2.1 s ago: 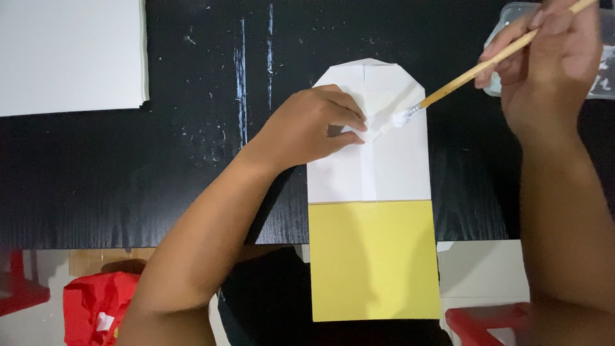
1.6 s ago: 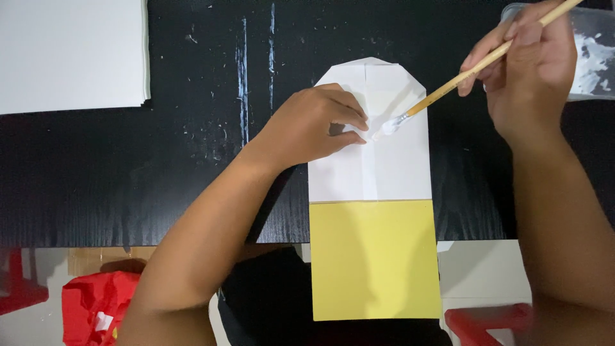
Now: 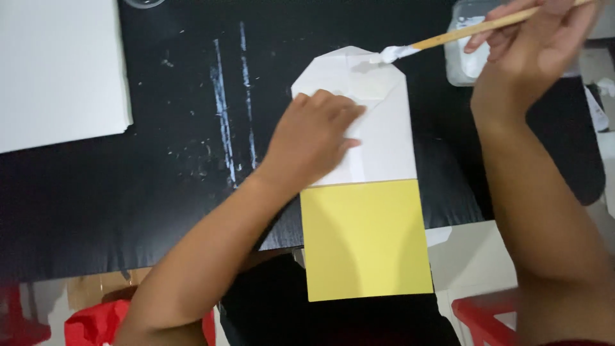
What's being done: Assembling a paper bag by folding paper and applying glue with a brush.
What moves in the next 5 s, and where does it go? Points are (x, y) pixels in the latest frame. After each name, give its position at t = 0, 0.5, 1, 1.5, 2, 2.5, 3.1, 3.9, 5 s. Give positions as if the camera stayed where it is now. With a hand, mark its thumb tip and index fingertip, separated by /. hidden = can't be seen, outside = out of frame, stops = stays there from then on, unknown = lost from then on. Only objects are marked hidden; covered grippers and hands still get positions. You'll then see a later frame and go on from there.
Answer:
wooden glue brush: (485, 27) (430, 48) (423, 52) (423, 56) (429, 50) (450, 46) (456, 45) (445, 43) hidden
left hand: (356, 145)/(361, 110) (373, 163)/(360, 119) (383, 176)/(360, 128) (382, 174)/(367, 132) (382, 178)/(367, 137) (348, 150)/(341, 90) (347, 155)/(342, 106) (347, 155)/(350, 111) (343, 149)/(346, 93)
right hand: (556, 6)/outside (450, 53)/(447, 45) (442, 58)/(440, 52) (466, 50)/(465, 43) (472, 38)/(467, 36) (498, 13)/(487, 18) (494, 8)/(483, 16) (472, 8)/(468, 17) unknown

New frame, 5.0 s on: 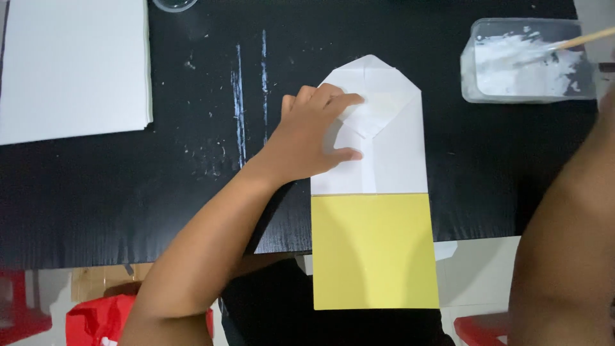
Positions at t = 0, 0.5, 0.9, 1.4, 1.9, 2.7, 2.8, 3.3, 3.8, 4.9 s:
left hand: (357, 159)/(363, 104) (355, 132)/(363, 112) (356, 121)/(356, 107) (346, 111)/(351, 91) (350, 110)/(364, 92) (339, 120)/(340, 116) (333, 124)/(332, 125) (349, 133)/(355, 108) (357, 139)/(356, 109) (368, 140)/(356, 105)

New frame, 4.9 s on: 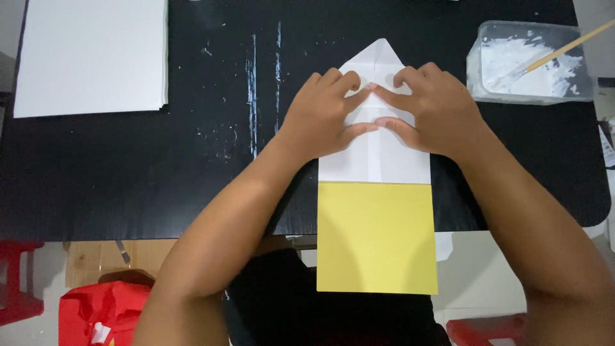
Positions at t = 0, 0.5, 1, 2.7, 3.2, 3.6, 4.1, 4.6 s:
white and yellow paper bag: (375, 172) (375, 172) (374, 172) (368, 177) (369, 177) (372, 195) stops
wooden glue brush: (561, 50) (561, 50) (561, 50) hidden hidden hidden (490, 54) (462, 74)
left hand: (377, 126)/(368, 92) (356, 122)/(346, 99) (355, 118)/(336, 108) (359, 132)/(365, 100) (355, 136)/(362, 98) (376, 151)/(370, 101) (389, 153)/(388, 98) (389, 151)/(391, 106)
right hand: (381, 119)/(378, 88) (375, 121)/(370, 82) (389, 109)/(390, 98) unknown

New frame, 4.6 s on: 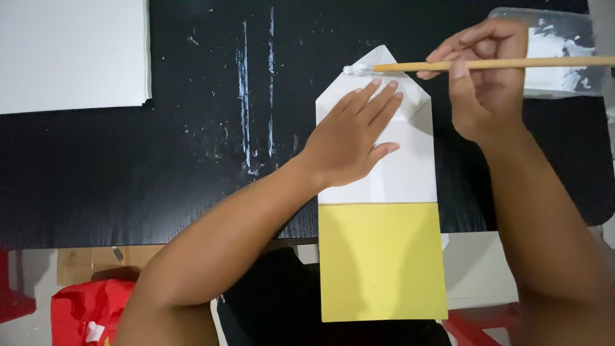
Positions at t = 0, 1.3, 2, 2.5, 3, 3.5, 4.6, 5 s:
wooden glue brush: (485, 64) (490, 41) (494, 51) (496, 54) (496, 32) (498, 40) (507, 57) (513, 54)
right hand: (452, 61)/(465, 43) (476, 26)/(489, 19) (472, 35)/(487, 22) (461, 41)/(469, 28) (477, 19)/(487, 22) (466, 28)/(477, 27) (480, 47)/(496, 33) (499, 42)/(513, 32)

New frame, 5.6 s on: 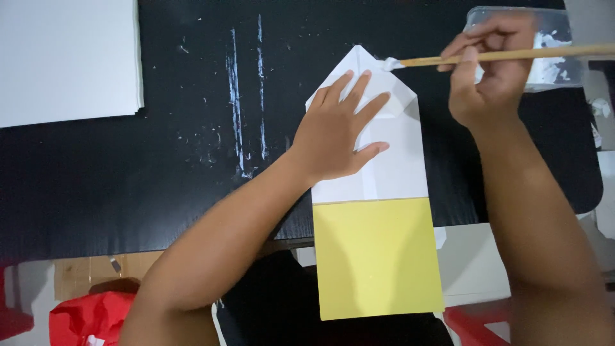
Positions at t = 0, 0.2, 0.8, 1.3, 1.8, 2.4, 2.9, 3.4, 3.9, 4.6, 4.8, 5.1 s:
wooden glue brush: (500, 56) (493, 49) (558, 19) (554, 37) (546, 36) stops
left hand: (388, 145)/(389, 96) (386, 145)/(389, 97) (385, 141)/(385, 88) (373, 111)/(375, 85) (357, 102)/(334, 60) (363, 109)/(335, 66) (345, 83)/(334, 36) (350, 141)/(354, 58) (350, 133)/(355, 94) (352, 129)/(346, 113) (346, 129)/(340, 107) (354, 133)/(358, 87)
right hand: (464, 44)/(473, 34) (486, 36)/(498, 27) (605, 9)/(576, 16) (586, 7)/(582, 15) (389, 77)/(406, 35) (366, 117)/(402, 61) (373, 84)/(386, 40) (376, 94)/(371, 59) (372, 107)/(361, 90) (375, 117)/(364, 108) (378, 106)/(374, 95) (377, 108)/(367, 87)

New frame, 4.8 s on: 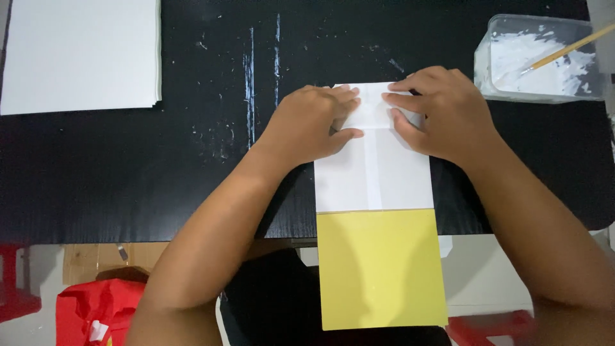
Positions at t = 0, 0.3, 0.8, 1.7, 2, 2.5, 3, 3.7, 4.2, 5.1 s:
white and yellow paper bag: (375, 204) (370, 200) (369, 195) (369, 194) (370, 193) (373, 193) (368, 189) (368, 191) (361, 204) (369, 243)
left hand: (358, 134)/(354, 112) (366, 138)/(373, 93) (362, 127)/(366, 91) (352, 112)/(334, 73) (356, 112)/(346, 86) (366, 124)/(357, 78) (360, 120)/(358, 92) (357, 114)/(353, 101) (355, 94)/(359, 83) (359, 138)/(361, 128)
right hand: (392, 113)/(388, 101) (391, 115)/(381, 93) (395, 109)/(378, 98) (389, 112)/(386, 80) (392, 112)/(390, 84) (394, 109)/(380, 86) (401, 100)/(389, 91) (378, 122)/(378, 95) (383, 111)/(397, 87) (390, 144)/(391, 126)

